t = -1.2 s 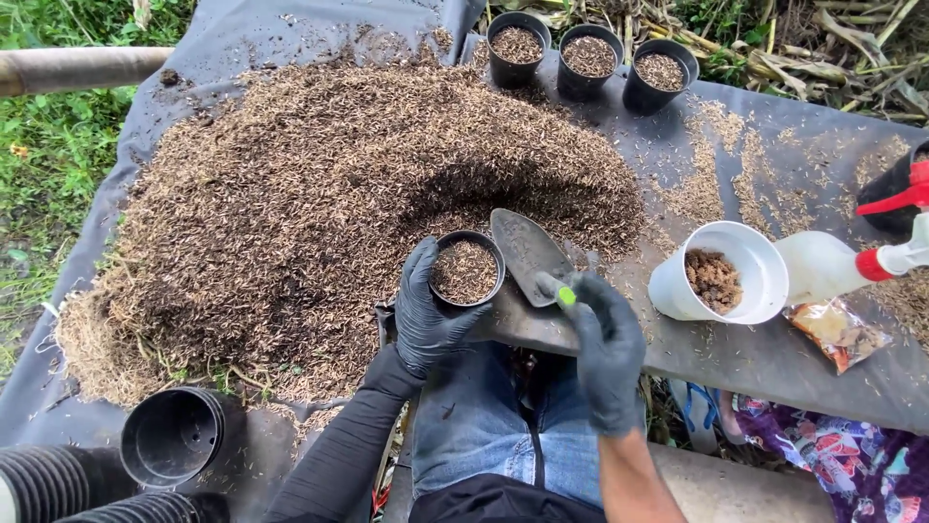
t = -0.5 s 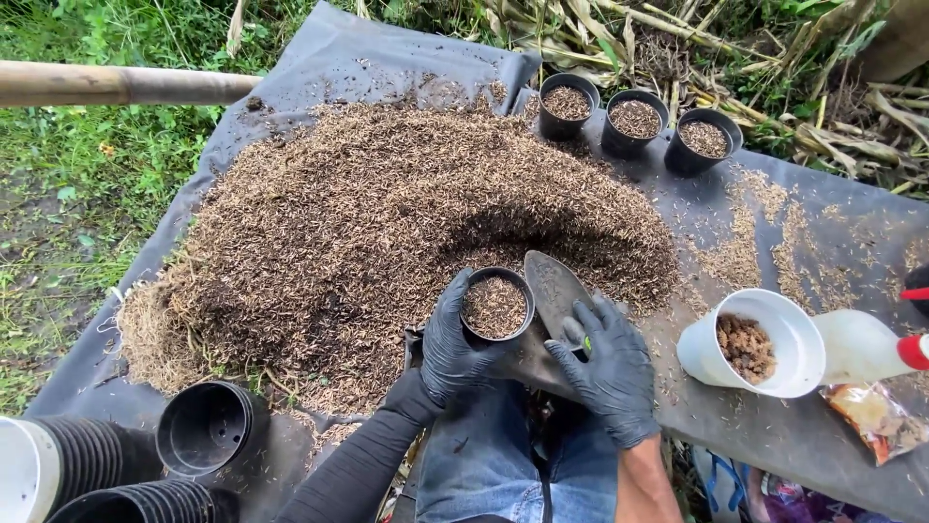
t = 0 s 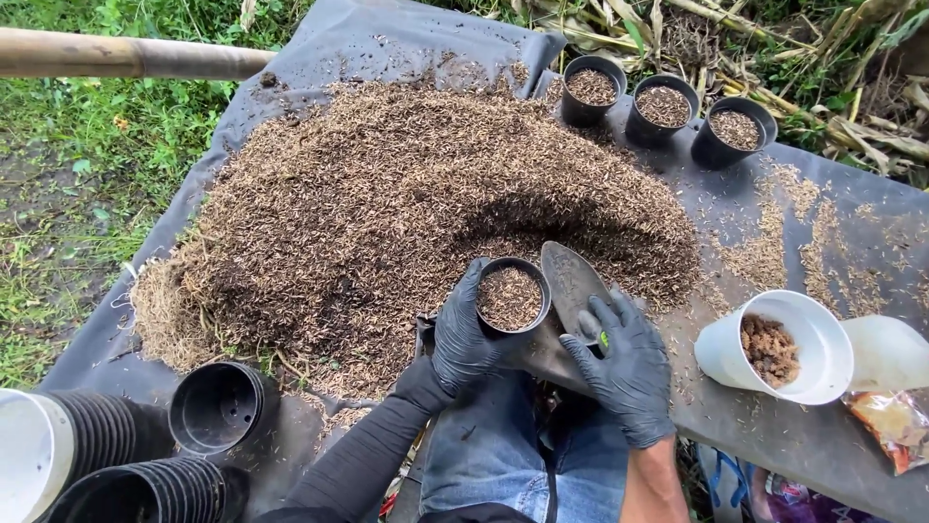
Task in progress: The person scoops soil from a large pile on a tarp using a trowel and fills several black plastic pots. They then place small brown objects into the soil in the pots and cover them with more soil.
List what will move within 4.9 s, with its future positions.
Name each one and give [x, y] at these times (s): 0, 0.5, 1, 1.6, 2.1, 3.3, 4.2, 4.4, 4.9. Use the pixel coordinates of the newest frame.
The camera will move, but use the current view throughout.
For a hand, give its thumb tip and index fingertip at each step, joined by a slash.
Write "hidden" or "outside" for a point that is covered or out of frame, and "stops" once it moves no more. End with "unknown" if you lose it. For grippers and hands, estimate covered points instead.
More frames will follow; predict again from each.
black plastic pot filled with soil: [511, 299] [511, 300] [511, 300] [512, 300] [512, 300] [513, 301] [521, 306] stops
left hand: [533, 329]/[476, 264] [526, 335]/[474, 265] [521, 334]/[479, 263] [531, 335]/[477, 264] [532, 328]/[476, 267] [529, 336]/[488, 262] [533, 343]/[486, 253] [531, 348]/[502, 258] [542, 347]/[524, 260]
right hand: [560, 339]/[593, 298] [567, 340]/[592, 298] [570, 335]/[594, 299] [561, 340]/[591, 302] [563, 342]/[591, 305] [563, 337]/[597, 298] [514, 348]/[551, 269] [515, 347]/[550, 271] [520, 358]/[539, 277]

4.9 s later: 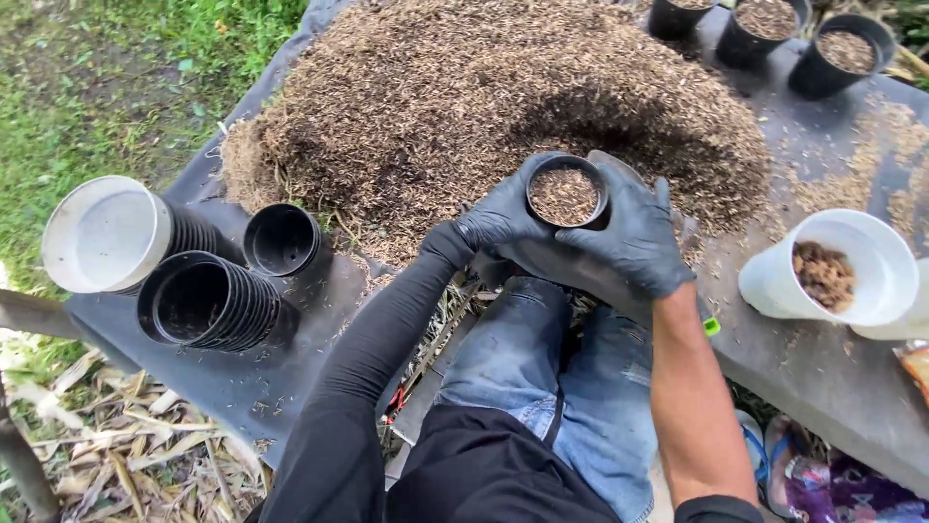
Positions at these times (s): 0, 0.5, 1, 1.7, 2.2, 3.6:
black plastic pot filled with soil: [565, 196] [565, 199] [563, 202] [563, 201] [561, 202] [822, 15]
left hand: [572, 237]/[570, 149] [569, 240]/[572, 156] [571, 241]/[570, 157] [574, 239]/[572, 157] [574, 242]/[568, 155] [772, 72]/outside
right hand: [548, 236]/[581, 165] [556, 235]/[589, 167] [548, 239]/[584, 164] [551, 239]/[582, 169] [539, 243]/[582, 162] [749, 59]/outside

